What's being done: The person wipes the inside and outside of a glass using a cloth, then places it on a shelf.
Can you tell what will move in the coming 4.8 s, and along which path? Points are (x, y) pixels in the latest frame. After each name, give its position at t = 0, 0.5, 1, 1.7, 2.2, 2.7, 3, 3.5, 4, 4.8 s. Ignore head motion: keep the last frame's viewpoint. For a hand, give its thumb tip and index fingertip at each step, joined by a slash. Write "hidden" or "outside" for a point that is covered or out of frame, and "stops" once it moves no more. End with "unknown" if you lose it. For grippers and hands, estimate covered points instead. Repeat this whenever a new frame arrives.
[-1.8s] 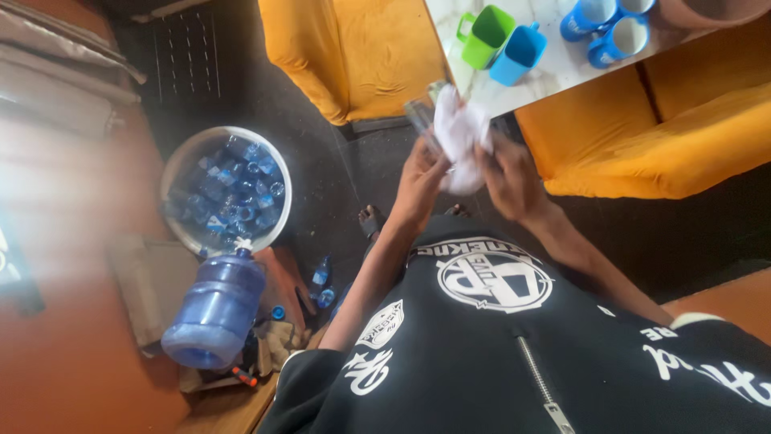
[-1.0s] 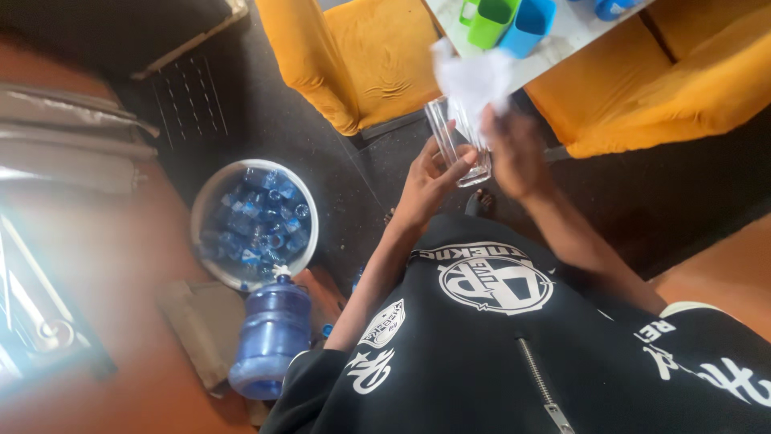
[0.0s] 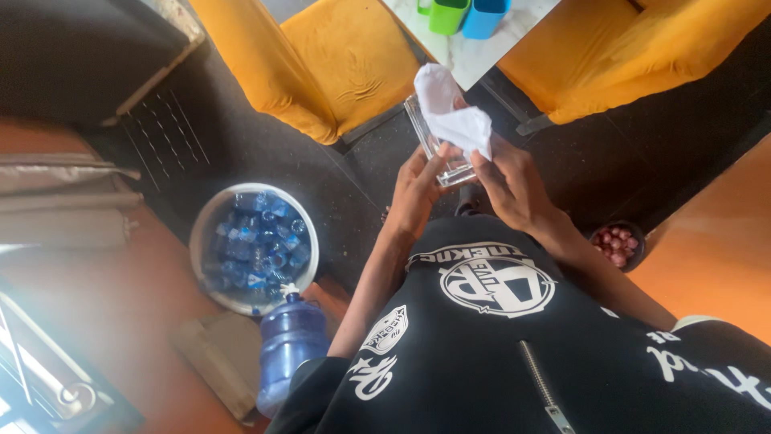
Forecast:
clear drinking glass: (440, 141) (453, 119) (438, 106) (424, 124) (412, 124) (428, 112) (447, 114) (444, 95) (474, 84) hidden
white cloth: (453, 115) (532, 73) (454, 110) (414, 94) (496, 132) (452, 134) (473, 155) (466, 125) (475, 126) (470, 139)
left hand: (443, 148)/(455, 135) (464, 137)/(453, 112) (433, 128)/(448, 110) (422, 133)/(434, 119) (412, 137)/(412, 120) (431, 145)/(434, 125) (434, 140)/(442, 115) (443, 137)/(447, 117) (462, 131)/(457, 105) (438, 163)/(439, 150)
right hand: (477, 149)/(464, 129) (569, 71)/(551, 100) (511, 137)/(476, 115) (458, 131)/(432, 99) (525, 125)/(525, 135) (494, 170)/(474, 143) (546, 136)/(549, 168) (524, 67)/(491, 59) (507, 101)/(484, 89) (493, 102)/(449, 98)

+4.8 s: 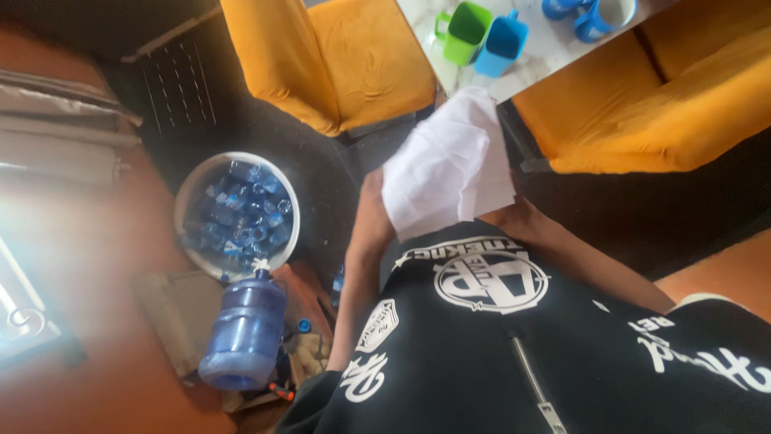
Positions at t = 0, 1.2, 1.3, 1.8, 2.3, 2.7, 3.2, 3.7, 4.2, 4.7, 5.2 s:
clear drinking glass: hidden (437, 181) (435, 173) (418, 170) (400, 167) (386, 165) (327, 169) (293, 191) (287, 181) (377, 168) (455, 175)
white cloth: (449, 166) (381, 156) (400, 155) (466, 152) (434, 141) (372, 146) (279, 160) (253, 175) (273, 150) (352, 149) (415, 137)
left hand: (414, 182)/(419, 171) (387, 154)/(381, 161) (399, 155)/(389, 163) (479, 154)/(475, 130) (428, 127)/(374, 92) (339, 142)/(338, 122) (235, 173)/(245, 140) (216, 181)/(234, 143) (239, 158)/(266, 129) (325, 146)/(372, 124) (378, 115)/(422, 90)
right hand: (477, 137)/(439, 124) (462, 182)/(426, 172) (456, 169)/(423, 164) (482, 165)/(460, 143) (430, 170)/(444, 123) (399, 156)/(393, 134) (333, 175)/(327, 148) (303, 208)/(283, 159) (288, 205)/(284, 150) (361, 186)/(377, 131) (451, 187)/(460, 139)

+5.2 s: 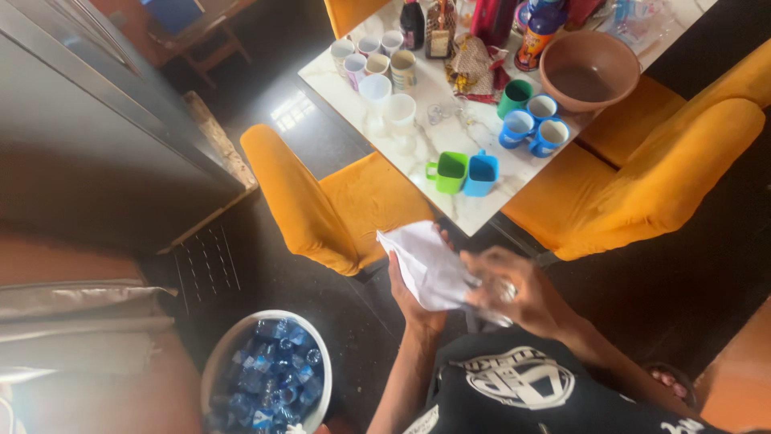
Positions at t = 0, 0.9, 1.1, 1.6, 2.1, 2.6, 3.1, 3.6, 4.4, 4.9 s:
clear drinking glass: (470, 289) (475, 223) (454, 238) (494, 230) (475, 255) (467, 250) (486, 252) (465, 257) (470, 253) (475, 256)
white cloth: (426, 264) (415, 228) (414, 226) (413, 222) (415, 233) (430, 233) (424, 241) (415, 239) (424, 241) (428, 242)
left hand: (391, 253)/(423, 226) (386, 240)/(399, 209) (386, 237)/(407, 193) (385, 232)/(410, 193) (371, 250)/(398, 193) (403, 251)/(431, 197) (389, 253)/(407, 204) (406, 239)/(414, 203) (440, 236)/(418, 207) (447, 235)/(419, 211)
right hand: (470, 302)/(465, 257) (474, 239)/(464, 198) (450, 264)/(444, 211) (497, 234)/(471, 199) (480, 284)/(464, 236) (447, 261)/(449, 210) (486, 277)/(470, 227) (469, 285)/(459, 225) (483, 281)/(471, 237) (482, 282)/(470, 238)

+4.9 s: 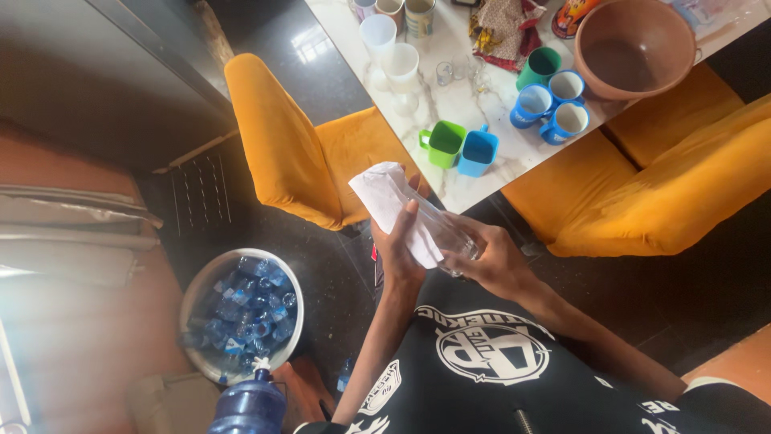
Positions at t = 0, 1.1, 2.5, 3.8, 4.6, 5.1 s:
clear drinking glass: (441, 231) (442, 231) (445, 235) (460, 227) (482, 228) (493, 224)
white cloth: (395, 209) (403, 213) (411, 213) (407, 194) (455, 218) (457, 220)
left hand: (412, 206)/(395, 174) (418, 209)/(399, 178) (427, 210)/(407, 177) (427, 190)/(412, 158) (433, 201)/(435, 192) (459, 219)/(450, 219)
right hand: (440, 260)/(443, 212) (441, 259)/(446, 208) (440, 268)/(452, 206) (480, 248)/(462, 218) (508, 230)/(473, 217) (484, 253)/(494, 201)

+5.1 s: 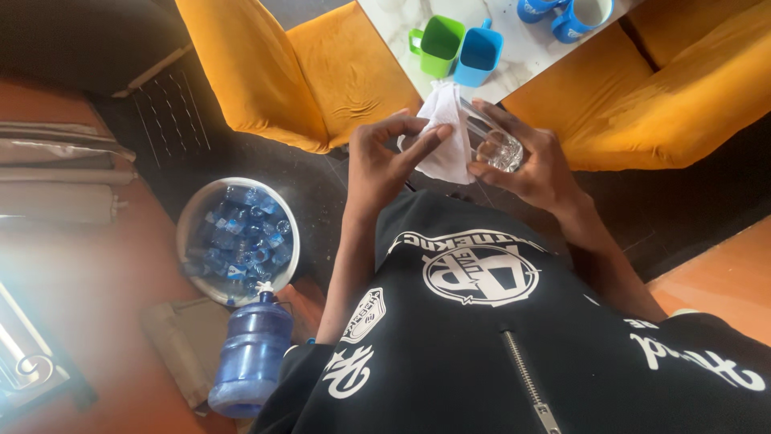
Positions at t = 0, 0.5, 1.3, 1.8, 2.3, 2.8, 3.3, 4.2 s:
clear drinking glass: (484, 137) (482, 157) (489, 147) (493, 144) (496, 152) (501, 148) (488, 150) (492, 147)
white cloth: (442, 135) (441, 146) (458, 131) (468, 126) (467, 136) (472, 142) (459, 143) (463, 131)
left hand: (443, 133)/(434, 134) (446, 133)/(440, 127) (450, 142)/(446, 137) (461, 115)/(453, 124) (468, 127)/(455, 121) (474, 163)/(466, 145) (451, 155)/(446, 147) (467, 139)/(459, 123)
right hand: (474, 172)/(486, 108) (496, 163)/(463, 134) (513, 145)/(475, 135) (475, 165)/(495, 106) (497, 165)/(480, 126) (532, 128)/(487, 138) (504, 166)/(472, 125) (483, 178)/(496, 118)

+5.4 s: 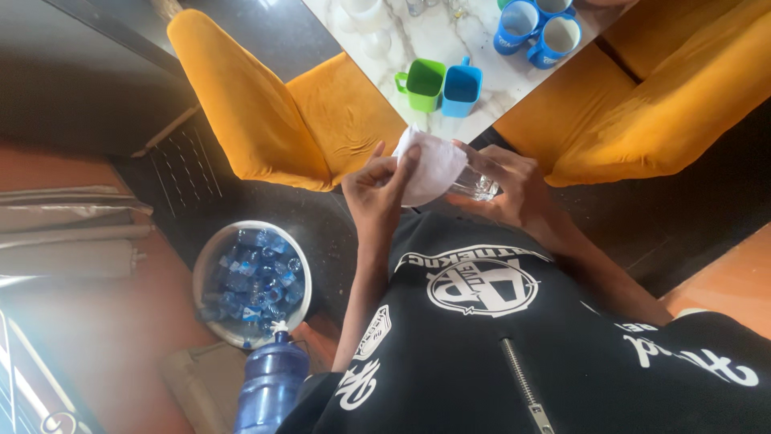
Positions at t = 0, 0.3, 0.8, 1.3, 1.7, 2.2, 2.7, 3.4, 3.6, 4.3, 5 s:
clear drinking glass: (463, 176) (472, 180) (489, 173) (495, 160) (497, 182) (494, 176) (489, 171) (484, 186) (483, 188) (481, 152) (535, 232)
white cloth: (429, 165) (442, 167) (461, 163) (470, 156) (471, 169) (473, 164) (465, 164) (454, 170) (450, 164) (468, 128) (549, 186)
left hand: (418, 156)/(416, 169) (434, 164)/(429, 160) (457, 184)/(450, 167) (466, 183)/(459, 168) (465, 171)/(458, 171) (477, 160)/(467, 153) (468, 163)/(455, 159) (454, 204)/(458, 185) (445, 196)/(446, 178) (465, 153)/(456, 141) (539, 202)/(525, 185)
right hand: (453, 199)/(456, 143) (466, 199)/(466, 149) (511, 144)/(468, 161) (520, 175)/(484, 141) (480, 202)/(496, 154) (480, 202)/(497, 142) (502, 179)/(480, 147) (509, 162)/(468, 180) (504, 167)/(469, 194) (468, 185)/(469, 139) (518, 228)/(493, 190)

